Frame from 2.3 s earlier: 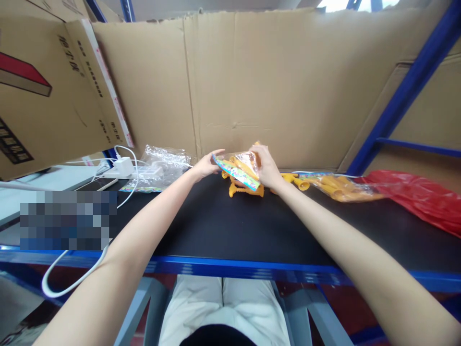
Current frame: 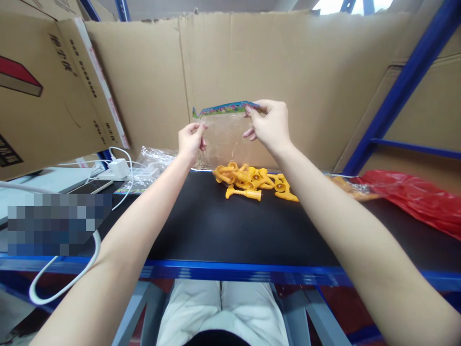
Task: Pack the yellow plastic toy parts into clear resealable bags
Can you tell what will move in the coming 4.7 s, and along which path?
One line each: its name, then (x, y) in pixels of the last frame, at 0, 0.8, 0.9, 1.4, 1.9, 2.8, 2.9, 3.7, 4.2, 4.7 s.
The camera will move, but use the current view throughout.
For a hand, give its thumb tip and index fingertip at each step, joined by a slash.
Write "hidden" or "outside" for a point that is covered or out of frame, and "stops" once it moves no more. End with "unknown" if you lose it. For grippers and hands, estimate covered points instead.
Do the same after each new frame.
clear plastic bag with colorful header: (227, 133) (227, 136) (227, 148) (225, 158) (233, 162) (233, 174) (232, 175) (235, 168) (228, 166) (226, 167)
left hand: (207, 120)/(208, 127) (211, 144)/(210, 150) (214, 151)/(210, 159) (211, 157)/(211, 163) (214, 153)/(215, 162) (216, 159)/(212, 167) (216, 158)/(212, 167) (212, 152)/(206, 168) (203, 151)/(200, 165) (199, 151)/(201, 160)
right hand: (243, 104)/(242, 112) (264, 142)/(255, 149) (254, 153)/(250, 158) (252, 164)/(251, 163) (254, 155)/(254, 162) (252, 156)/(254, 161) (253, 156)/(255, 162) (261, 154)/(256, 160) (253, 157)/(253, 168) (251, 158)/(249, 164)

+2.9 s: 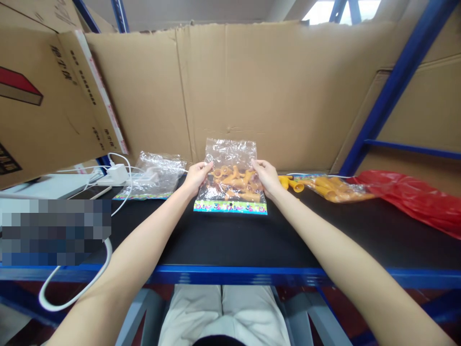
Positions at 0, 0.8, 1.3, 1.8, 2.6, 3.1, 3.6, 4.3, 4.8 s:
clear plastic bag with colorful header: (230, 178) (233, 171) (226, 170) (225, 171) (224, 180) (236, 162) (238, 161) (239, 154) (249, 158)
left hand: (214, 162)/(210, 171) (210, 156)/(205, 172) (201, 155)/(199, 169) (197, 155)/(199, 164) (190, 155)/(190, 165) (217, 171)/(211, 179) (215, 165)/(207, 178) (224, 182)/(243, 172) (222, 185)/(244, 179)
right hand: (251, 159)/(252, 165) (258, 157)/(254, 163) (250, 160)/(251, 171) (249, 161)/(247, 167) (243, 166)/(241, 166) (259, 157)/(256, 158) (262, 157)/(258, 157) (262, 155)/(257, 155) (275, 153)/(273, 154)

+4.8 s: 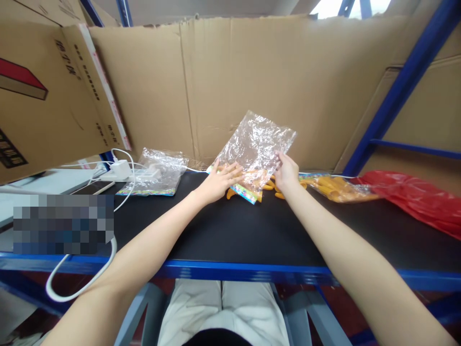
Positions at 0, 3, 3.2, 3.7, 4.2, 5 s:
clear plastic bag with colorful header: (252, 156) (155, 174) stops
clear plastic bag with colorful header: (341, 188) (338, 190) (326, 184) (272, 159) (272, 158) (265, 156)
left hand: (225, 183)/(247, 177) (235, 202)/(236, 179) (233, 202)/(233, 187) (229, 199)/(227, 191) (230, 189)/(233, 184) (250, 142)/(251, 142)
right hand: (278, 151)/(276, 153) (309, 179)/(314, 176) (304, 176)/(314, 169) (276, 159)/(278, 152) (277, 163)/(281, 158) (269, 157)/(267, 153)

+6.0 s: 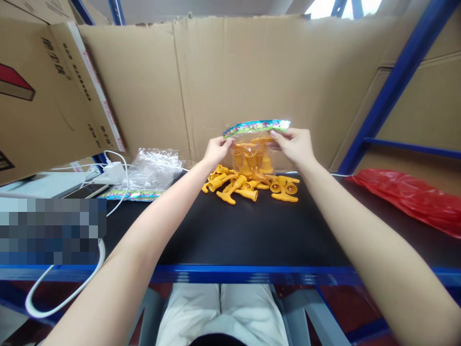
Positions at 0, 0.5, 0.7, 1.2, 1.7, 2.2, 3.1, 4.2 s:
clear plastic bag with colorful header: (254, 150) (240, 138) (237, 127) (225, 151) (217, 163) (226, 172) (231, 174) (227, 167)
left hand: (234, 137)/(235, 141) (219, 125)/(220, 128) (211, 116)/(212, 116) (195, 143)/(201, 153) (197, 155)/(198, 161) (207, 157)/(211, 163) (202, 159)/(204, 164) (196, 150)/(198, 161)
right hand: (269, 132)/(271, 132) (255, 122)/(258, 122) (256, 112)/(255, 111) (257, 149)/(248, 158) (251, 158)/(251, 160) (249, 162)/(249, 163) (259, 156)/(252, 161) (251, 158)/(248, 164)

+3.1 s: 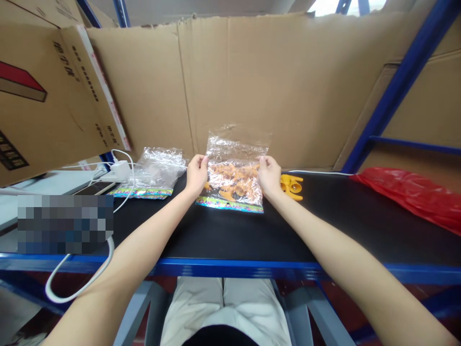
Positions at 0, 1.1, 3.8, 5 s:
clear plastic bag with colorful header: (234, 172) (230, 165) (150, 175) (150, 175)
left hand: (206, 158)/(207, 163) (200, 149)/(202, 159) unknown
right hand: (262, 155)/(255, 160) (254, 157)/(251, 163) (243, 177)/(241, 179) (246, 175)/(241, 175)

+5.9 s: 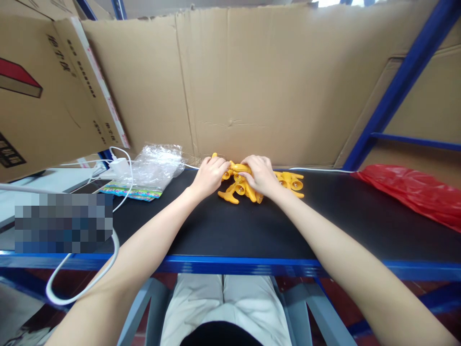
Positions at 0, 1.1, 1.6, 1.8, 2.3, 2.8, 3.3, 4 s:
yellow T-handle corkscrew with metal spiral: (218, 161) (224, 164) (223, 163) (222, 165) (215, 162) (185, 169) (189, 177) (184, 172)
yellow plastic corkscrew sleeve: (241, 168) (239, 168) (238, 167) (239, 167) (252, 161) (252, 162) stops
left hand: (224, 169)/(230, 167) (226, 173)/(227, 162) (225, 174)/(225, 162) (225, 172)/(224, 161) (216, 168)/(215, 160) (180, 169)/(186, 165) (187, 176)/(192, 176) (188, 177)/(186, 175)
right hand: (241, 171)/(240, 167) (244, 171)/(242, 168) (246, 170)/(242, 167) (246, 169)/(241, 162) (256, 164)/(250, 159) (253, 166)/(251, 161) stops

